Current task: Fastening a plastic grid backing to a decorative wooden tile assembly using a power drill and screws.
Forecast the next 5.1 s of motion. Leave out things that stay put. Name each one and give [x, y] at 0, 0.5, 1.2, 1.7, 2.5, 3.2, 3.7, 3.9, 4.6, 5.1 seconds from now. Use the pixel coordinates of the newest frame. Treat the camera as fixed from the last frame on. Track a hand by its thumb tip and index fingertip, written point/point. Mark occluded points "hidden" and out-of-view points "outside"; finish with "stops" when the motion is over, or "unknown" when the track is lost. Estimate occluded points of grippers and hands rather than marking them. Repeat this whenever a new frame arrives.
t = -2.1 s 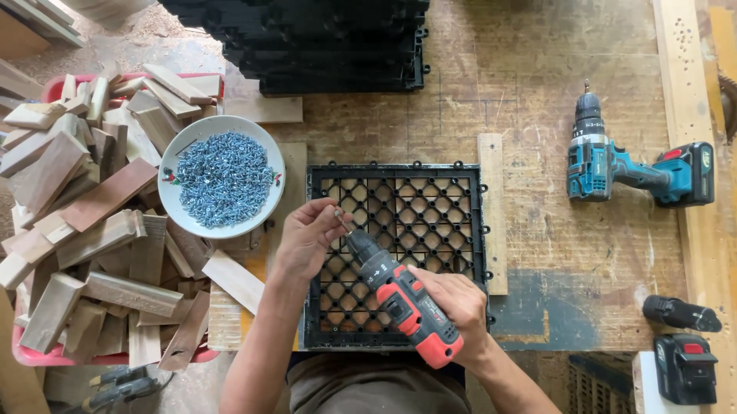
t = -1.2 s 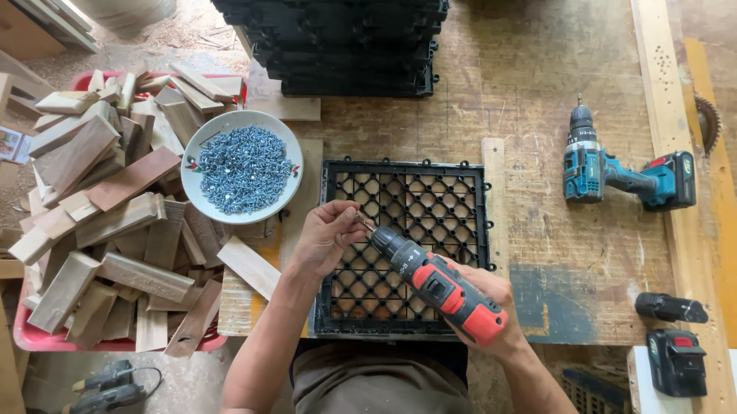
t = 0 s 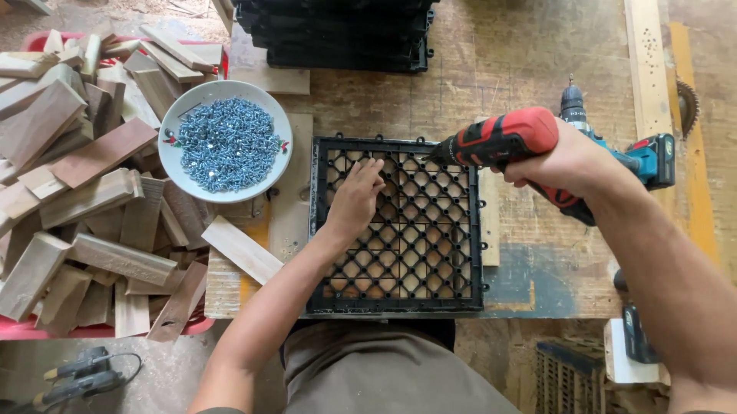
red and black cordless drill: [509, 144] [484, 124] [450, 112] [456, 130] [485, 239] [500, 226] [508, 168] [493, 161] [464, 146] [478, 165]
small silver screw: hidden hidden hidden hidden [383, 191] [399, 197] [426, 180] [413, 177] hidden hidden
left hand: [380, 185]/[382, 161] [382, 186]/[381, 161] [382, 188]/[382, 162] [383, 189]/[385, 174] [373, 181]/[380, 185] [396, 188]/[409, 196] [415, 237]/[397, 176] [415, 236]/[397, 176] [414, 236]/[397, 176] [365, 193]/[353, 153]
right hand: [512, 179]/[508, 172] [493, 154]/[487, 145] [468, 139]/[466, 130] [471, 155]/[479, 133] [482, 267]/[485, 249] [505, 254]/[513, 244] [522, 203]/[531, 194] [508, 195]/[510, 180] [483, 172]/[481, 163] [499, 198]/[502, 185]

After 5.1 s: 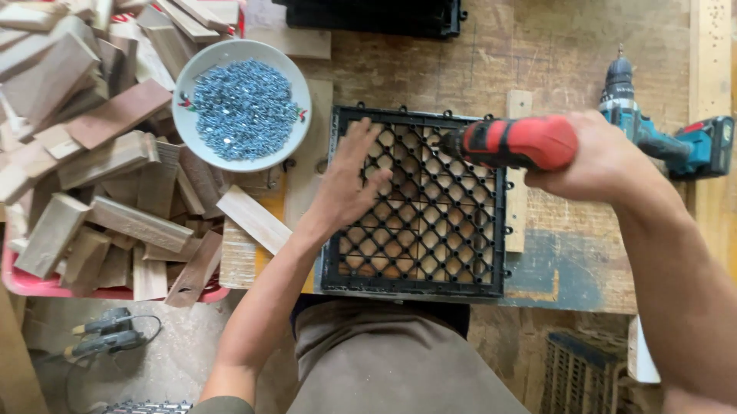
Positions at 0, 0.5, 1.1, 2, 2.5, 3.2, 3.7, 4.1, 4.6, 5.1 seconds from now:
red and black cordless drill: [516, 144] [530, 204] [477, 216] [446, 222] [447, 219] [450, 227] [466, 230] [465, 233] [484, 243] [570, 210]
small silver screw: hidden hidden hidden [282, 123] [344, 153] [363, 158] [378, 166] [384, 164] [401, 174] [456, 170]
left hand: [389, 169]/[378, 125] [250, 121]/[243, 116] [243, 108]/[245, 109] [274, 118]/[283, 121] [333, 141]/[344, 151] [352, 138]/[360, 157] [365, 143]/[373, 159] [372, 145]/[380, 161] [394, 156]/[398, 173] [422, 173]/[425, 186]
right hand: [536, 180]/[541, 166] [519, 237]/[538, 233] [457, 243]/[472, 232] [424, 248]/[431, 234] [430, 241]/[434, 232] [445, 247]/[452, 240] [459, 249]/[466, 250] [455, 253]/[464, 245] [480, 264]/[483, 241] [569, 244]/[593, 237]

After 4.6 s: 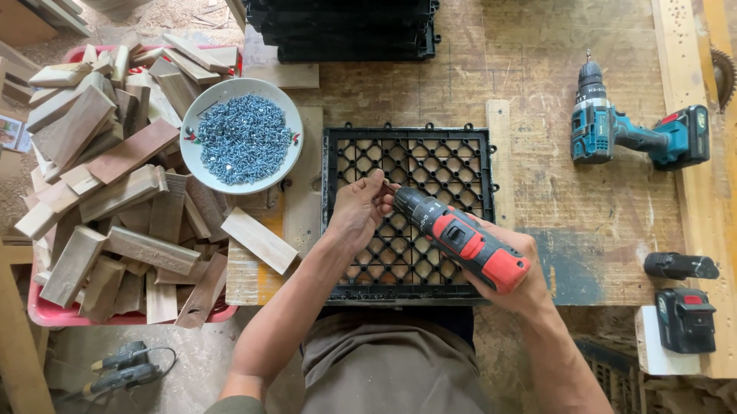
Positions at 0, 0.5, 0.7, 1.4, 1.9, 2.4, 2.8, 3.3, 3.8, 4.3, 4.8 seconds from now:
red and black cordless drill: [466, 243] [547, 206] [534, 212] [519, 216] [529, 213] [517, 177] [492, 167] [484, 182] [500, 195] [466, 221] [448, 226]
small silver screw: [386, 185] [438, 178] [424, 184] [417, 186] [422, 193] [435, 195] hidden hidden hidden hidden hidden
left hand: [378, 170]/[384, 185] [405, 183]/[409, 195] [410, 187]/[419, 190] [411, 186]/[420, 187] [422, 197]/[432, 205] [428, 220]/[418, 174] [428, 220]/[418, 180] [425, 220]/[418, 179] [364, 176]/[372, 169] [349, 175]/[352, 170] [350, 171]/[357, 174]
right hand: [465, 263]/[464, 241] [551, 238]/[572, 230] [536, 244]/[546, 231] [524, 250]/[533, 236] [537, 246]/[557, 239] [539, 210]/[535, 201] [504, 198]/[510, 179] [510, 203]/[494, 184] [502, 228]/[513, 220] [447, 254]/[455, 230] [441, 259]/[446, 242]

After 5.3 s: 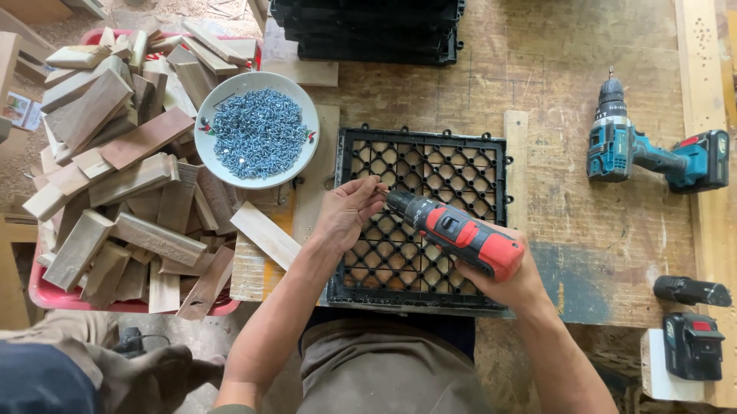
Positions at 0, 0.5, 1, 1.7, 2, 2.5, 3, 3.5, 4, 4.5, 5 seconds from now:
red and black cordless drill: [461, 235] [513, 144] [481, 115] [455, 113] [472, 125] [482, 209] [472, 208] [458, 238] [471, 214] [478, 108] [443, 99]
small silver screw: [379, 190] [415, 141] [413, 140] hidden hidden hidden hidden hidden hidden hidden hidden
small silver screw: hidden hidden hidden hidden hidden [372, 179] [370, 183] [373, 193] [377, 185] [391, 140] hidden
left hand: [373, 178]/[378, 180] [390, 196]/[389, 175] [390, 197]/[391, 184] [388, 195]/[392, 190] [381, 187]/[387, 183] [364, 162]/[376, 162] [358, 166]/[371, 167] [367, 173]/[381, 180] [354, 162]/[392, 175] [418, 215]/[410, 175] [418, 217]/[409, 175]
right hand: [451, 258]/[460, 245] [512, 181]/[509, 166] [494, 147]/[491, 136] [476, 141]/[488, 124] [484, 157]/[495, 135] [479, 245]/[479, 224] [470, 242]/[472, 223] [460, 261]/[455, 222] [470, 246]/[470, 224] [479, 155]/[485, 128] [456, 136]/[463, 126]

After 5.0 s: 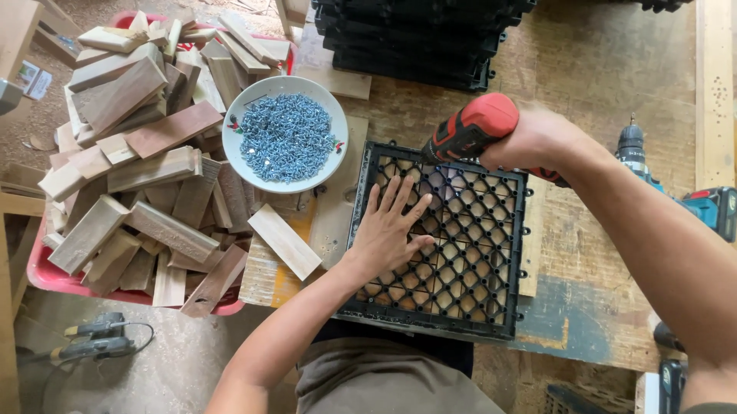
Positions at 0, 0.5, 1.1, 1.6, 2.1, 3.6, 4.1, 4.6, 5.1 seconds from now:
red and black cordless drill: [477, 130] [463, 128] [539, 180] [542, 224] [468, 277] [481, 307] [524, 259] [524, 213] [498, 196]
small silver screw: hidden hidden hidden hidden [378, 216] [396, 242] [430, 216] [437, 208] hidden
left hand: [435, 239]/[430, 196] [434, 238]/[429, 196] [287, 150]/[278, 151] [290, 132]/[295, 131] [372, 206]/[376, 209] [389, 228]/[394, 239] [439, 238]/[446, 242] [436, 257]/[416, 191] [435, 260]/[410, 193]
right hand: [487, 168]/[493, 158] [484, 161]/[488, 147] [518, 216]/[531, 188] [515, 254]/[524, 231] [460, 297]/[461, 286] [473, 327]/[476, 286] [523, 295]/[526, 279] [539, 247]/[543, 239] [506, 231]/[520, 215]

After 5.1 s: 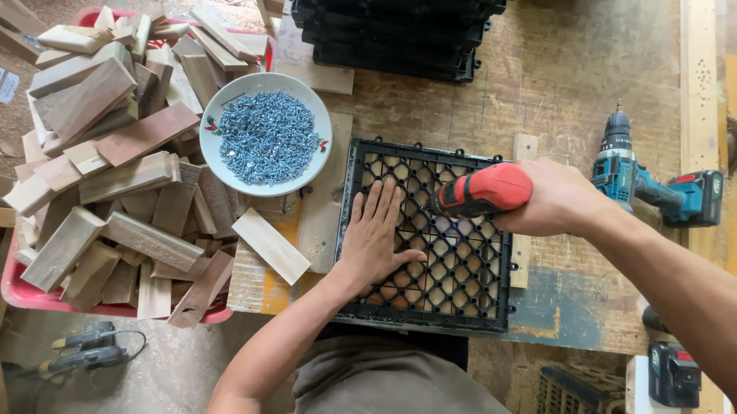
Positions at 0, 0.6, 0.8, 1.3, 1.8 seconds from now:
red and black cordless drill: [488, 192] [481, 200] [498, 205] [511, 234] [505, 234]
left hand: [427, 257]/[399, 189] [427, 258]/[400, 188] [366, 206]/[364, 167] [262, 147]/[255, 148] [265, 140]/[258, 136]
right hand: [496, 228]/[510, 211] [501, 229]/[497, 212] [518, 236]/[520, 228] [506, 270]/[517, 263] [494, 270]/[499, 254]

